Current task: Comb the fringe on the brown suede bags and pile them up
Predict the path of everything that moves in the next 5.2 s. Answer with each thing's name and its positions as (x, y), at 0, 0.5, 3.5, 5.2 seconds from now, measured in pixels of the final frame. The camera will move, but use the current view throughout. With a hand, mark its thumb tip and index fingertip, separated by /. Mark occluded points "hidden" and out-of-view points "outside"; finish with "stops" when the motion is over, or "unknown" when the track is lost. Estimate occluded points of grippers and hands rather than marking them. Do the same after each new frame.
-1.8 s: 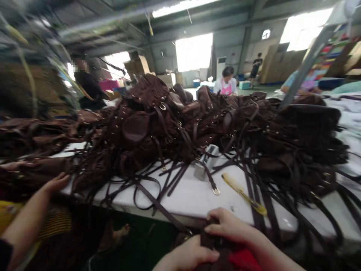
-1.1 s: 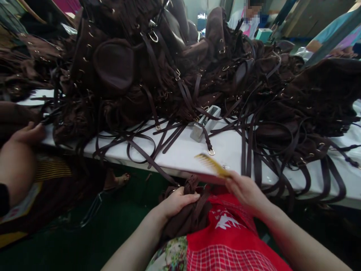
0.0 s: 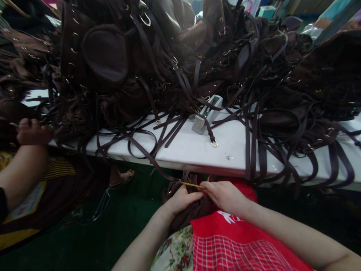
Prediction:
yellow wide-tooth comb: (196, 186) (199, 174) (212, 159) hidden
brown suede fringed bag: (187, 207) (186, 206) (195, 209) (196, 205)
left hand: (206, 193)/(205, 193) (207, 194)/(204, 209) (211, 185)/(218, 186) (221, 222)/(227, 218)
right hand: (206, 191)/(203, 191) (207, 177)/(207, 180) (206, 170)/(205, 174) unknown

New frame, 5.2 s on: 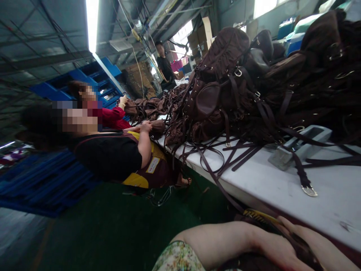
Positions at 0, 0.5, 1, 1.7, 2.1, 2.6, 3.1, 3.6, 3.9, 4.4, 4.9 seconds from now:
yellow wide-tooth comb: hidden hidden hidden (260, 218) (243, 206) (284, 227) (278, 225) (272, 223) (276, 215) (278, 209) (255, 220)
brown suede fringed bag: (271, 252) (271, 252) (270, 253) outside (265, 270) (247, 242) (256, 251) (250, 243) (252, 244) stops

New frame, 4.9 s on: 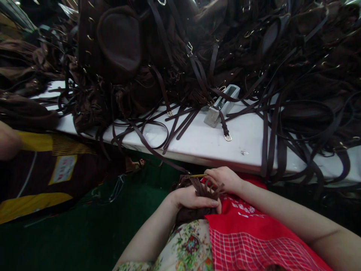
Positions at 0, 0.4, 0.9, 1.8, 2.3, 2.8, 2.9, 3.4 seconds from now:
yellow wide-tooth comb: (199, 176) (200, 173) (197, 164) (204, 176) (210, 181) (213, 167) (215, 167) (211, 186)
left hand: (221, 205)/(222, 216) (223, 203)/(221, 215) (223, 216)/(217, 217) (223, 209)/(228, 216) (220, 201)/(227, 204) (222, 210)/(223, 214) (219, 202)/(224, 208) (214, 195)/(220, 196)
right hand: (206, 178)/(208, 179) (207, 172)/(211, 173) (203, 165)/(208, 168) (211, 178)/(215, 179) (219, 184)/(223, 187) (219, 169)/(224, 173) (223, 170)/(225, 176) (220, 188)/(220, 188)

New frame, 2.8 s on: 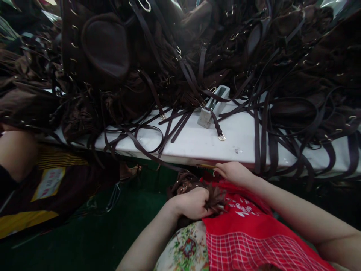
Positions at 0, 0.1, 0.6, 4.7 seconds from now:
yellow wide-tooth comb: (209, 168) (210, 167) (207, 187) (350, 171)
brown suede fringed bag: (195, 200) (192, 201) (192, 204) (267, 201)
left hand: (218, 210)/(220, 214) (216, 202)/(220, 208) (210, 196)/(217, 196) (250, 224)/(232, 185)
right hand: (215, 169)/(219, 173) (218, 170)/(220, 176) (216, 188)/(216, 188) (317, 183)/(316, 179)

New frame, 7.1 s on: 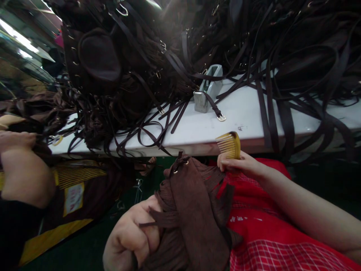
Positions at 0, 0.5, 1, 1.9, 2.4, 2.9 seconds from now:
yellow wide-tooth comb: (231, 148) (200, 150) (201, 165) (203, 187) (212, 175) (217, 168)
brown suede fringed bag: (193, 218) (192, 216) (192, 226) (187, 241) (180, 223) (196, 237)
left hand: (139, 253)/(142, 270) outside (147, 264)/outside (164, 256)/outside (100, 181)/(117, 173) (219, 194)/(222, 197)
right hand: (223, 162)/(223, 171) (198, 172)/(191, 155) (201, 189)/(198, 176) (210, 212)/(204, 210) (209, 226)/(204, 226) (237, 200)/(232, 197)

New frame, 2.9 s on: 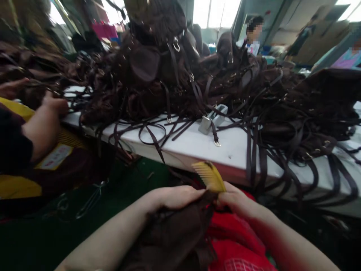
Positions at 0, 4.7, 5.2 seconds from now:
yellow wide-tooth comb: (212, 178) (229, 154) (189, 189)
brown suede fringed bag: (178, 237) hidden (185, 206)
right hand: (222, 208)/(219, 205) (243, 158)/(233, 153) (205, 198)/(197, 195)

